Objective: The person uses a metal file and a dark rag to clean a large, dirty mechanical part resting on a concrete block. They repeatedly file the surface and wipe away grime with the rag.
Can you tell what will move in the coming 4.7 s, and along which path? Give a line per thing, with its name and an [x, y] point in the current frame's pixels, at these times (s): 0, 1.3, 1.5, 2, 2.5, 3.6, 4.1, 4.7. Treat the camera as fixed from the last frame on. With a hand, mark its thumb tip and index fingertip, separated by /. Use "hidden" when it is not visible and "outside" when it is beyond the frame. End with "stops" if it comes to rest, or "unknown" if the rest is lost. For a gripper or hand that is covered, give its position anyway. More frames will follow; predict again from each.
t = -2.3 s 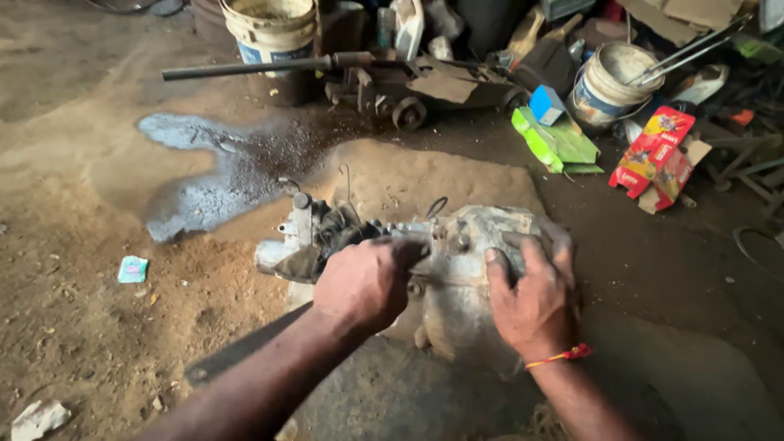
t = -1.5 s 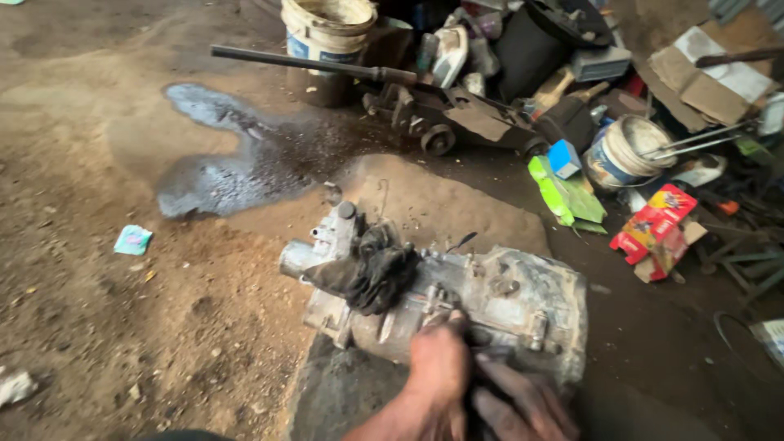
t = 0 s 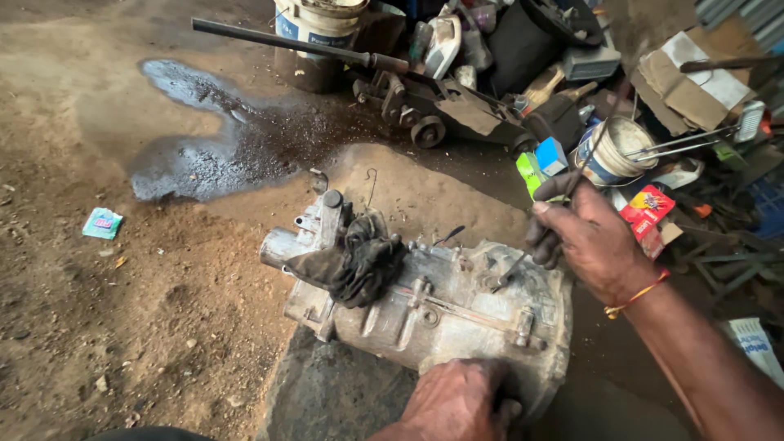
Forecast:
long flat metal file: [568, 196] [567, 206] [544, 167] [568, 236] [622, 289] [566, 170] [613, 243] [665, 243]
right hand: [543, 209]/[542, 199] [541, 227]/[533, 213] [519, 204]/[512, 198] [547, 228]/[550, 227] [573, 281]/[585, 282] [536, 208]/[535, 204] [564, 243]/[572, 242] [603, 237]/[617, 233]

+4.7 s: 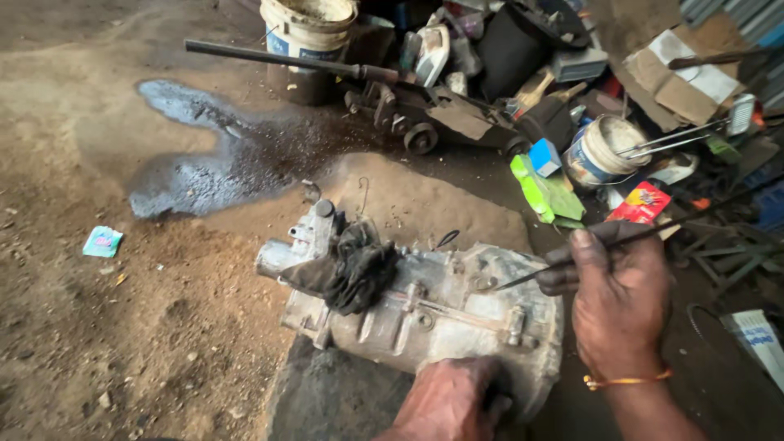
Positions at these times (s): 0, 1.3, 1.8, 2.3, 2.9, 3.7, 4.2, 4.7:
long flat metal file: [637, 235] [597, 275] [562, 297] [618, 286] [542, 202] [638, 342] [633, 265] [616, 254]
left hand: [503, 408]/[496, 388] [501, 406]/[497, 388] [480, 379]/[448, 312] [487, 380]/[444, 316] [481, 385]/[448, 306] [478, 392]/[437, 303] [482, 393]/[442, 309] [487, 392]/[442, 308]
right hand: [579, 232]/[592, 228] [544, 271]/[553, 271] [501, 301]/[514, 296] [561, 282]/[566, 277] [504, 234]/[509, 230] [531, 310]/[544, 298] [550, 267]/[552, 259] [539, 263]/[544, 248]

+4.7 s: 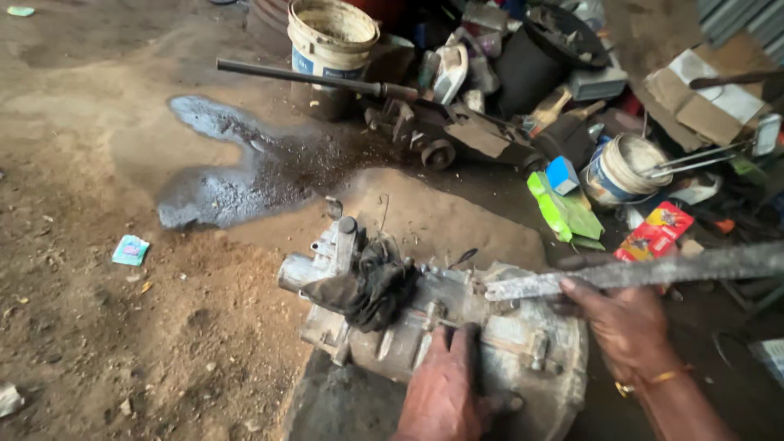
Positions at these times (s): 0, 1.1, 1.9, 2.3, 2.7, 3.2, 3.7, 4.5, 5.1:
long flat metal file: [643, 272] [637, 224] [634, 217] [667, 222] [652, 211] [647, 220] [636, 226] [642, 221] [661, 239]
right hand: [562, 279]/[567, 264] [568, 255]/[567, 254] [537, 269]/[536, 256] [527, 275]/[526, 265] [530, 272]/[529, 268] [531, 282]/[528, 270] [542, 278]/[540, 268] [538, 274]/[535, 266] [522, 279]/[530, 276]

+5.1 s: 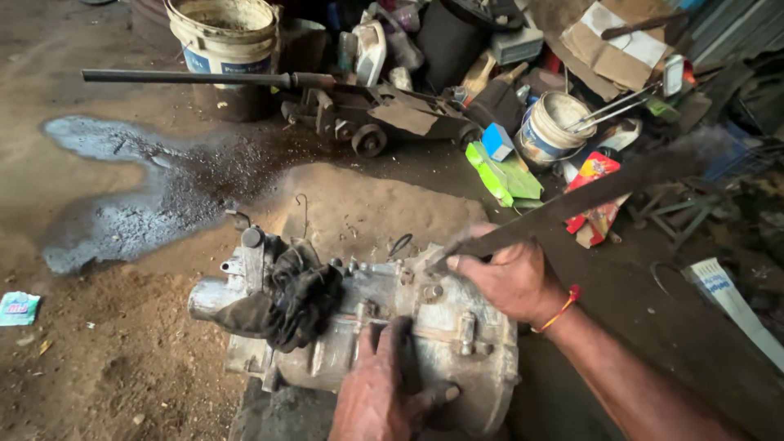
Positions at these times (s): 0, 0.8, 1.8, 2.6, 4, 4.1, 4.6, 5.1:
long flat metal file: [573, 202] [524, 165] [501, 248] [495, 221] [529, 186] [529, 192] [560, 165] [499, 158]
right hand: [452, 262]/[461, 258] [453, 239]/[462, 238] [467, 254]/[461, 270] [441, 266]/[464, 275] [460, 264]/[476, 266] [460, 262]/[471, 276] [472, 237]/[479, 255] [437, 242]/[473, 259]

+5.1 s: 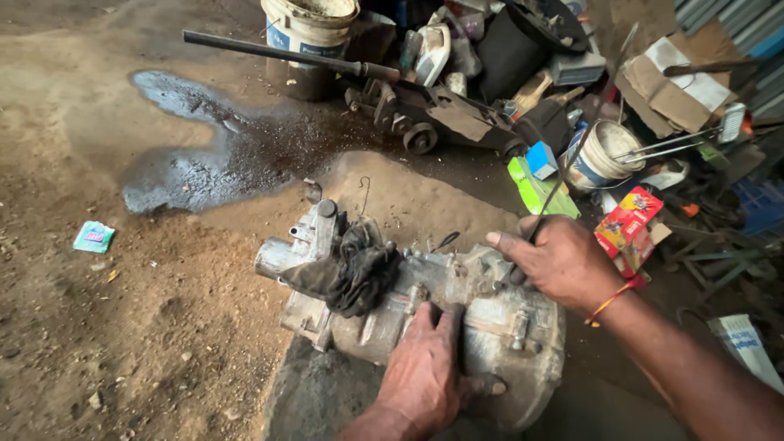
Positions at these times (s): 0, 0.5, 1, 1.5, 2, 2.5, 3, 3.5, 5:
long flat metal file: [568, 169] [572, 236] [615, 248] [594, 256] [614, 267] [676, 307] [681, 307] [671, 307] [675, 311]
dark greasy rag: [350, 271] [350, 271] [350, 271] [350, 271] [350, 271] [350, 271] [350, 271] [350, 271] [367, 183]
left hand: [491, 392]/[454, 300] [487, 389]/[453, 302] [494, 388]/[449, 298] [498, 390]/[451, 300] [494, 390]/[436, 288] [427, 340]/[444, 291] [429, 326]/[465, 273] [449, 308]/[479, 268] [377, 223]/[386, 201]
right hand: [492, 241]/[523, 263] [496, 264]/[517, 283] [509, 275]/[500, 264] [506, 260]/[511, 283] [541, 253]/[532, 269] [554, 254]/[554, 280] [550, 254]/[549, 273] stops

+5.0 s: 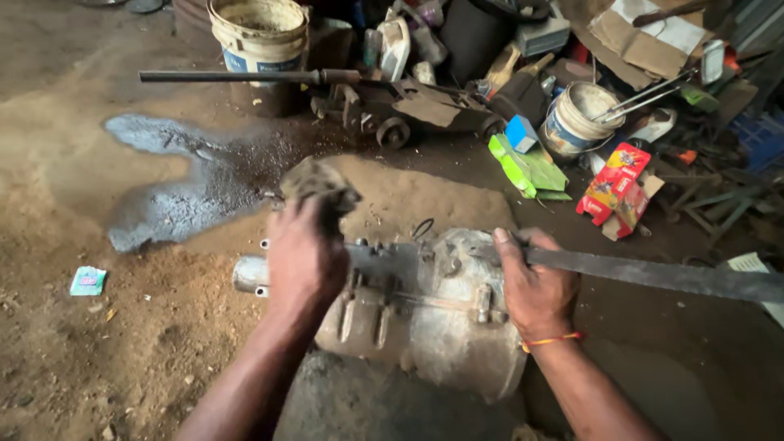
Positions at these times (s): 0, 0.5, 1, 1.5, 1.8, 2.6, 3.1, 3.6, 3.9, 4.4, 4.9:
long flat metal file: [631, 271] [633, 276] [619, 280] [613, 285] [629, 295] [627, 290] [622, 294] [639, 294] [628, 318] [640, 292] [617, 204]
dark greasy rag: [318, 192] [400, 262] [371, 221] [383, 183] [373, 202] [390, 259] [352, 151] [360, 232] [416, 289] [380, 271] [378, 280]
left hand: [333, 229]/[339, 206] [401, 296]/[420, 281] [386, 233]/[398, 219] [381, 193]/[387, 167] [365, 224]/[384, 205] [370, 299]/[417, 273] [352, 171]/[366, 150] [366, 220]/[368, 218] [420, 294]/[431, 290] [399, 317]/[401, 296] [398, 327]/[398, 305]
right hand: [498, 230]/[506, 251] [489, 240]/[501, 255] [485, 239]/[491, 255] [486, 235]/[494, 248] [493, 235]/[499, 249] [493, 238]/[497, 251] [490, 237]/[492, 251] [487, 233]/[492, 243] [487, 244]/[487, 249] [493, 255]/[491, 248] [485, 255]/[481, 252]

